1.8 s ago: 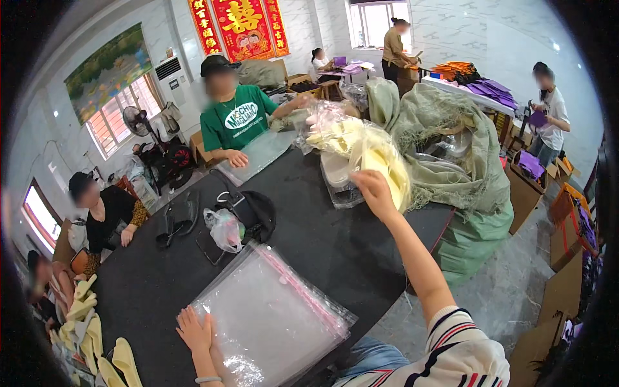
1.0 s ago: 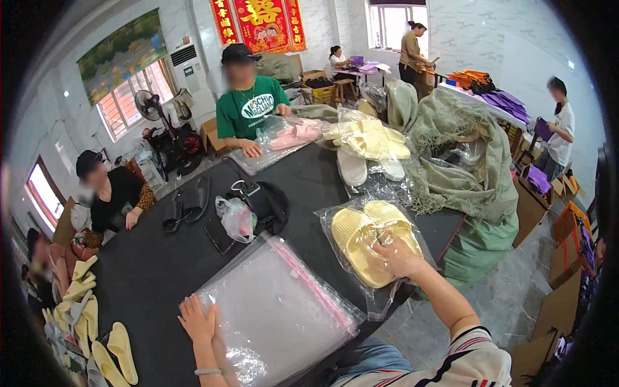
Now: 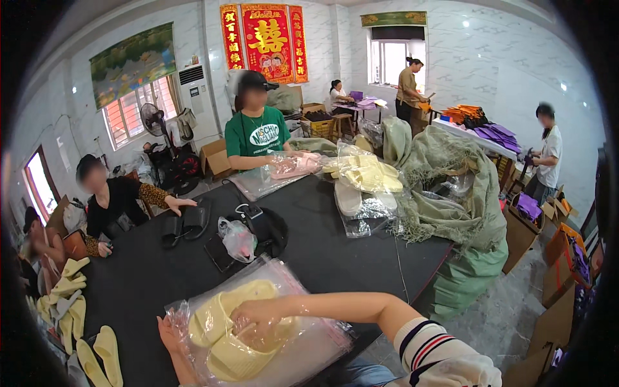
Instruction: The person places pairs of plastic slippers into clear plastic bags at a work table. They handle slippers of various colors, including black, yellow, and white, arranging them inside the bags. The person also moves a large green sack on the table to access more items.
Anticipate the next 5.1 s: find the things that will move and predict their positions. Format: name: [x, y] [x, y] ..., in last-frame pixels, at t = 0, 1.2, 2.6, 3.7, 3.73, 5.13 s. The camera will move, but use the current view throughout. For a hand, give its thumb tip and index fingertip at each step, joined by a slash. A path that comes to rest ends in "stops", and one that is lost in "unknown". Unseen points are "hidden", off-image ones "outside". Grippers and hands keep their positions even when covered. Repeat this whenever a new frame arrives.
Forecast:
pair of yellow slippers: [240, 329] [260, 334] [364, 255] stops
clear plastic bag: [237, 331] [255, 332] [258, 336] [256, 331] [257, 329] [264, 329]
left hand: [158, 316]/[171, 311] [169, 320]/[172, 314] [174, 321]/[180, 321] [209, 348]/[193, 329] [211, 348]/[193, 329] [214, 355]/[190, 334]
right hand: [249, 341]/[244, 336] [256, 343]/[249, 341] [262, 323]/[247, 301] [266, 320]/[253, 296] [266, 320]/[253, 296] [308, 174]/[315, 150]

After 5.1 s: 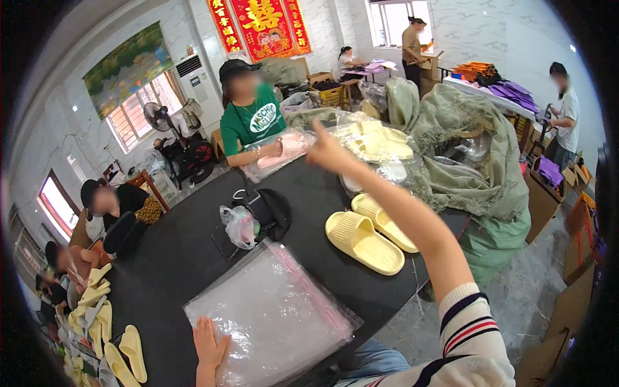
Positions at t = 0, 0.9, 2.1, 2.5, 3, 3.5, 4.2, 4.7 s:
left hand: [229, 339]/[207, 320] [249, 369]/[233, 347] [244, 368]/[229, 350] [245, 367]/[231, 350] stops
right hand: [308, 149]/[314, 122] [326, 140]/[324, 118] [322, 349]/[294, 330] [353, 104]/[361, 79] [353, 100]/[362, 77] [358, 99]/[377, 78] [347, 102]/[356, 79] [280, 197]/[270, 183]

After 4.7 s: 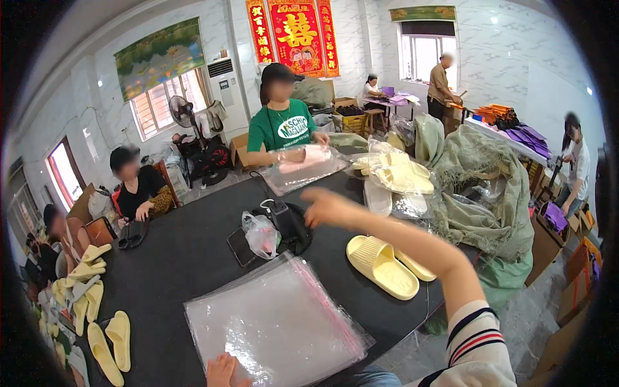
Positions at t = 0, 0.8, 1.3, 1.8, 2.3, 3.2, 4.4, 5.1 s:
pair of yellow slippers: [389, 264] [389, 264] [389, 264] [389, 264] [393, 259] [261, 327] [208, 345] [156, 336]
left hand: [244, 379]/[234, 359] outside/[254, 372] [235, 379]/[213, 355] [239, 364]/[221, 343] [239, 363]/[221, 342] [215, 358]/[203, 344] [187, 341]/[186, 337] [174, 342]/[158, 333]
right hand: [310, 213]/[301, 198] [239, 333]/[226, 315] [235, 333]/[221, 315] [370, 272]/[372, 251] [390, 260]/[395, 255] [281, 316]/[278, 311] [286, 304]/[283, 303] [287, 305]/[285, 304]

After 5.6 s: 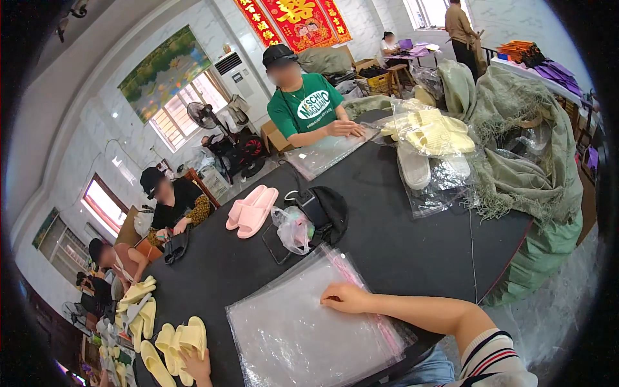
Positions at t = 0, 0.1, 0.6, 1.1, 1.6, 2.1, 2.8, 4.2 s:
left hand: [207, 353]/[193, 348] [204, 351]/[191, 347] [208, 325]/[191, 323] [235, 318]/[226, 309] stops
right hand: [325, 304]/[324, 302] [326, 304]/[324, 302] [326, 304]/[324, 303] [328, 304]/[326, 302] [329, 303]/[326, 301] [353, 245]/[360, 229] [339, 274]/[344, 245] [348, 261]/[350, 233]

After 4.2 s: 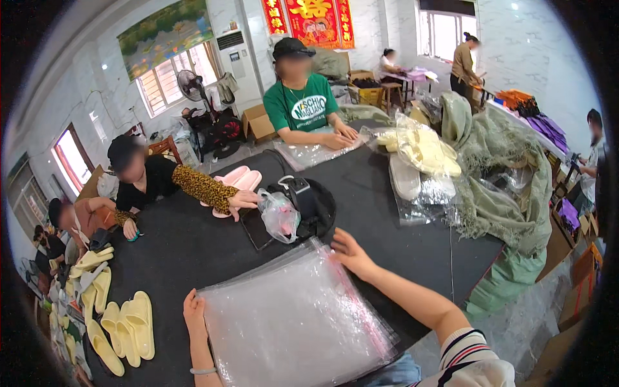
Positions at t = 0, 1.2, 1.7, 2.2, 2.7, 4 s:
pair of yellow slippers: [426, 151] [427, 153] [427, 168] [355, 234] [281, 327] [290, 324]
clear plastic bag: [424, 148] [425, 149] [424, 167] [352, 233] [281, 326] [285, 332]
left hand: [202, 301]/[194, 290] [237, 317]/[228, 295] [238, 317]/[228, 294] [229, 315]/[225, 299] [231, 312]/[228, 296] [214, 306]/[213, 293]
right hand: [332, 256]/[336, 229] [421, 182]/[440, 152] [421, 181]/[426, 160] [383, 241]/[384, 207] [334, 355]/[318, 345] [356, 313]/[340, 307]

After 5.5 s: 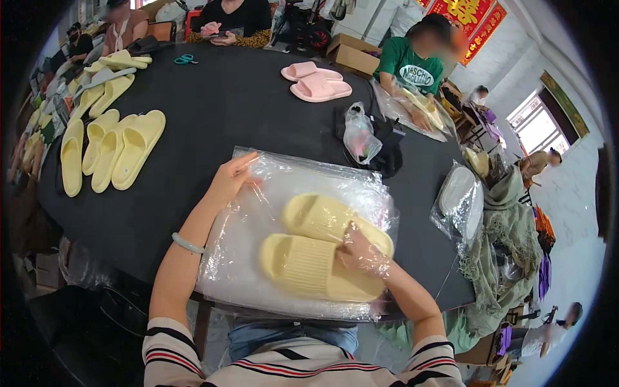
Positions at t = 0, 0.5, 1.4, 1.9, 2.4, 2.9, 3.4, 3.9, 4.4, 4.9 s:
pair of yellow slippers: [327, 249] [438, 240] [301, 230] [301, 230] [301, 230] [302, 231] [208, 205] [177, 162] [171, 160] [159, 156]
clear plastic bag: [300, 235] [300, 235] [294, 240] [286, 232] stops
left hand: [249, 170]/[256, 154] [249, 170]/[253, 152] [245, 172]/[248, 154] [223, 178]/[232, 161] [192, 270]/[205, 271] [299, 239]/[309, 229] [204, 197]/[202, 197] [193, 197]/[178, 176] [182, 199]/[173, 176] [174, 188]/[162, 166]
right hand: [332, 252]/[322, 232] [444, 240]/[448, 230] [357, 210]/[350, 201] [354, 205]/[342, 201] [356, 206]/[344, 204] [353, 205]/[341, 203] [346, 207]/[336, 202] [338, 204]/[330, 200] [343, 207]/[334, 203] [357, 208]/[347, 206]

